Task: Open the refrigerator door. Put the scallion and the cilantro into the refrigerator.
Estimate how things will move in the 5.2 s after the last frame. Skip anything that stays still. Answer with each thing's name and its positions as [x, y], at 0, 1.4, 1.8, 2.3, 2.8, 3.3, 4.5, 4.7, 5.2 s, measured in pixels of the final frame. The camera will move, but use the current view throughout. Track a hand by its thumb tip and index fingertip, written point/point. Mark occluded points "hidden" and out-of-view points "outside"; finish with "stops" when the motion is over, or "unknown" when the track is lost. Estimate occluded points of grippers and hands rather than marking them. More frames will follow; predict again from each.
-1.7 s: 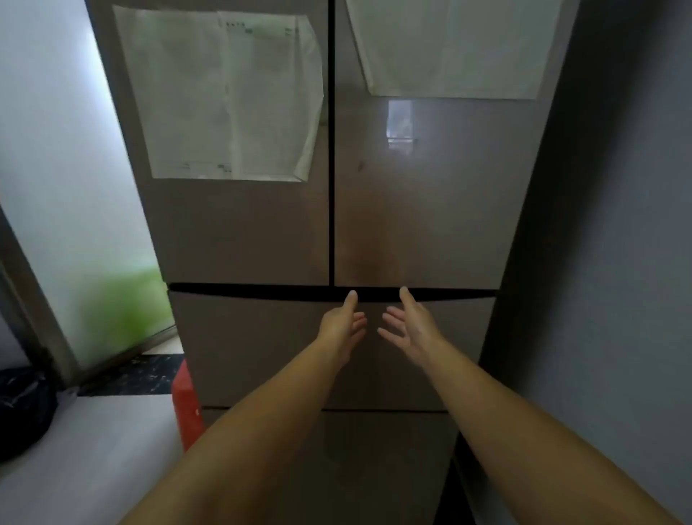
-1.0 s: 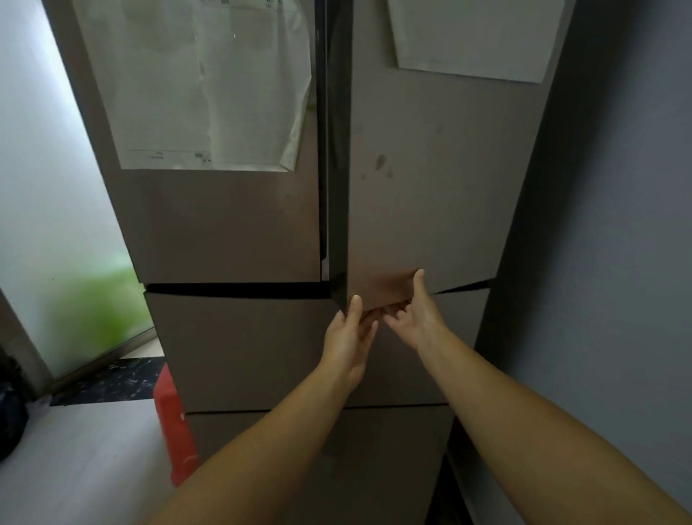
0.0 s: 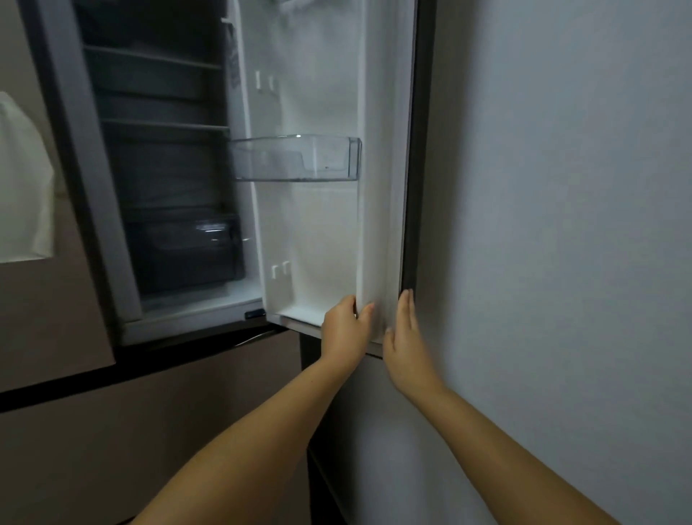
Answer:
right refrigerator door: [330, 152] [206, 211] [206, 211] [206, 211] hidden hidden hidden hidden hidden
left refrigerator door: [38, 217] outside outside outside outside outside hidden hidden hidden
left hand: [370, 300]/[366, 313] [25, 356]/[71, 368] [13, 362]/[62, 360] outside outside unknown
right hand: [388, 323]/[406, 287] [109, 286]/[103, 283] [105, 301]/[95, 281] [75, 290]/[95, 267] outside outside unknown

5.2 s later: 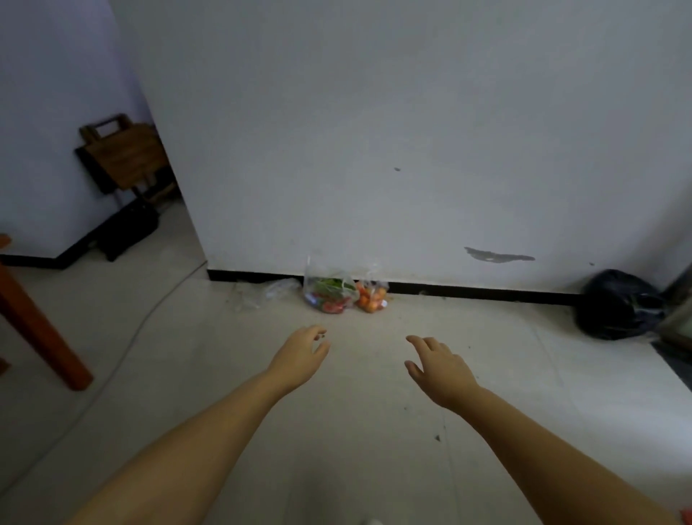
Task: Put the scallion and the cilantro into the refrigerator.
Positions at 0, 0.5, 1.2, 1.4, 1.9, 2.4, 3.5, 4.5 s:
left hand: [326, 340]/[323, 330] [304, 270]/[301, 267] [309, 206]/[310, 208] [308, 207]/[308, 209] [322, 273]/[327, 272] [311, 294]/[316, 280] [317, 294]/[315, 295] [307, 291]/[313, 292]
right hand: [405, 358]/[407, 334] [363, 264]/[362, 253] [335, 208]/[338, 206] [335, 209]/[337, 208] [330, 273]/[330, 273] [338, 287]/[338, 276] [334, 290]/[335, 288] [320, 296]/[318, 294]

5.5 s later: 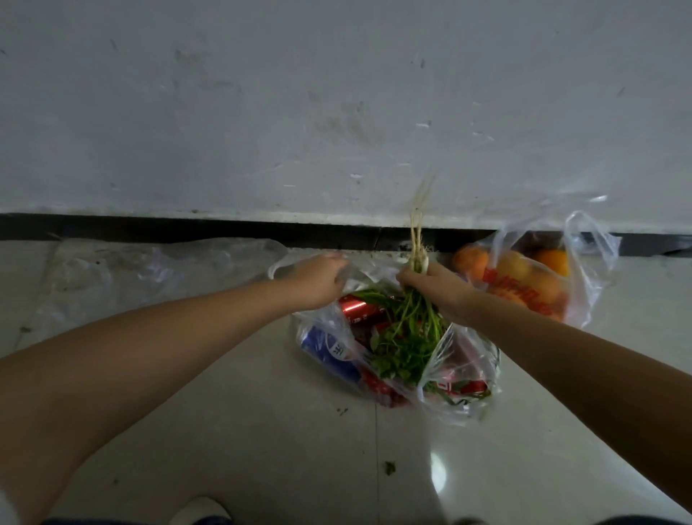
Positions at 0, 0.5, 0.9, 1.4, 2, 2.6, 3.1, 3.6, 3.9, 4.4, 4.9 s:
bunch of cilantro: [411, 325] [435, 353] [438, 343] [447, 345] hidden hidden hidden hidden hidden hidden hidden
small thin scallions: [373, 297] [379, 306] [391, 294] [391, 312] hidden hidden hidden hidden hidden hidden hidden
left hand: [347, 276]/[357, 260] [367, 299]/[378, 315] [373, 281]/[372, 286] [390, 324]/[407, 325] unknown
right hand: [395, 276]/[400, 285] [399, 305]/[406, 307] [408, 286]/[413, 294] [426, 269]/[428, 296] unknown

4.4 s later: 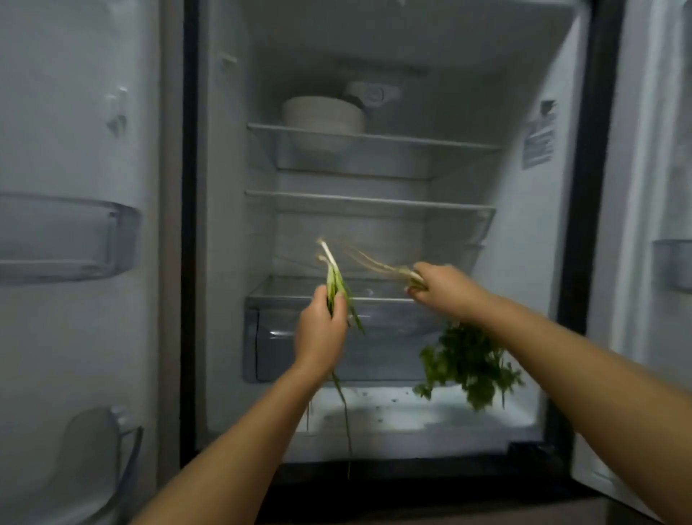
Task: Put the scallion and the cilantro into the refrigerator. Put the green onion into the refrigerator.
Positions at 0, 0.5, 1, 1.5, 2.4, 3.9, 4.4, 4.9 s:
bunch of cilantro: [467, 346] [403, 277] [350, 276] [358, 277] [358, 277] [358, 277] hidden hidden
small thin scallions: [335, 290] [315, 257] [322, 251] [322, 245] [335, 266] [383, 307] hidden hidden
left hand: [339, 294]/[339, 310] [311, 264]/[305, 270] [311, 272]/[305, 277] [310, 262]/[309, 267] [314, 285]/[308, 279] outside unknown
right hand: [404, 287]/[414, 284] [358, 241]/[359, 235] [320, 264]/[317, 257] [312, 251]/[316, 247] [326, 279]/[325, 272] outside unknown

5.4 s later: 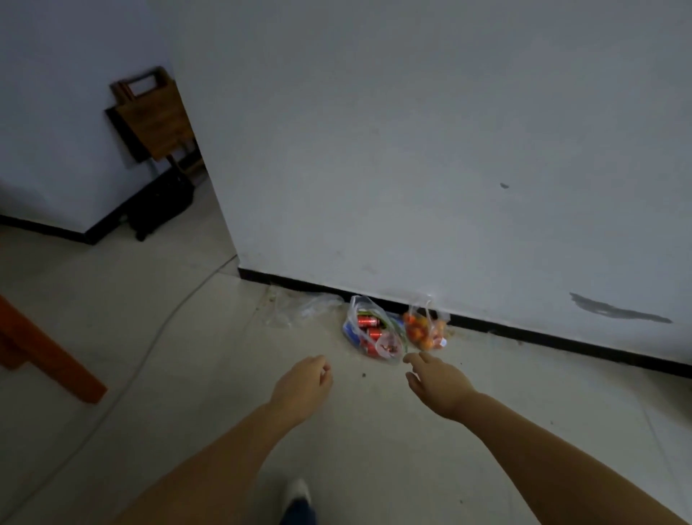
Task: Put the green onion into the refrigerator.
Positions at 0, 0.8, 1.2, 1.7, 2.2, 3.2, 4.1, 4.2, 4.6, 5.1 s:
long thick green onion: [384, 320] [384, 320] [384, 320] [384, 320] [367, 307] [388, 287] [570, 320] [657, 415] hidden hidden
left hand: [328, 369]/[326, 375] [370, 295]/[368, 303] [366, 323]/[370, 322] [363, 319]/[367, 306] [367, 312]/[367, 312] [365, 315]/[368, 313] [543, 252]/[556, 259] [619, 298]/[640, 307] unknown
right hand: [408, 371]/[404, 355] [389, 296]/[390, 292] [376, 322]/[373, 320] [380, 317]/[377, 305] [370, 313]/[368, 305] [387, 291]/[387, 291] [589, 285]/[571, 297] [681, 362]/[647, 372] unknown

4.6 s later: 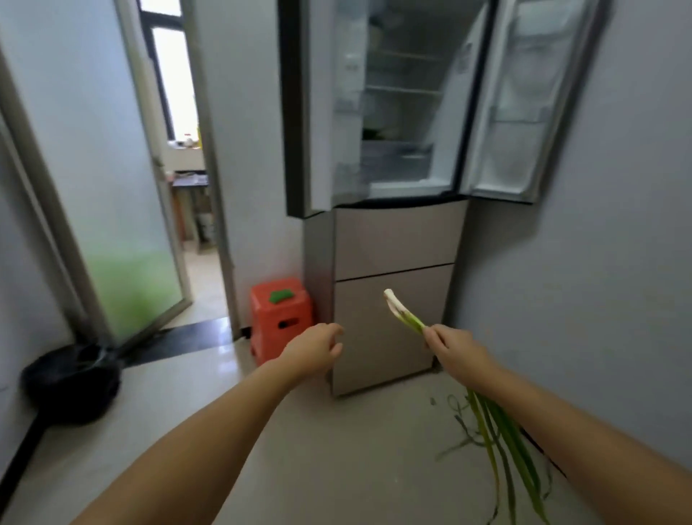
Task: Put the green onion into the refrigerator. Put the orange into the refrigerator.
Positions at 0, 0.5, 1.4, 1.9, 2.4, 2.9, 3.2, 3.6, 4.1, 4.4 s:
long thick green onion: [460, 363] [486, 228] [425, 113] [388, 113] [362, 132] [362, 135] [362, 135] [362, 135] [362, 135] hidden
left hand: [337, 342]/[341, 332] [407, 219]/[409, 215] [381, 138]/[377, 137] [362, 131]/[357, 141] [360, 135]/[358, 145] [359, 134]/[356, 141] [367, 135]/[361, 138] [385, 178]/[380, 181] [370, 291]/[363, 297] [380, 508]/[371, 524]
right hand: [423, 327]/[428, 351] [466, 196]/[465, 212] [406, 111]/[410, 109] [367, 114]/[368, 111] [343, 135]/[343, 135] [375, 123]/[373, 124] [399, 134]/[397, 135] [402, 170]/[395, 166] [386, 273]/[374, 271] [361, 393]/[341, 394]

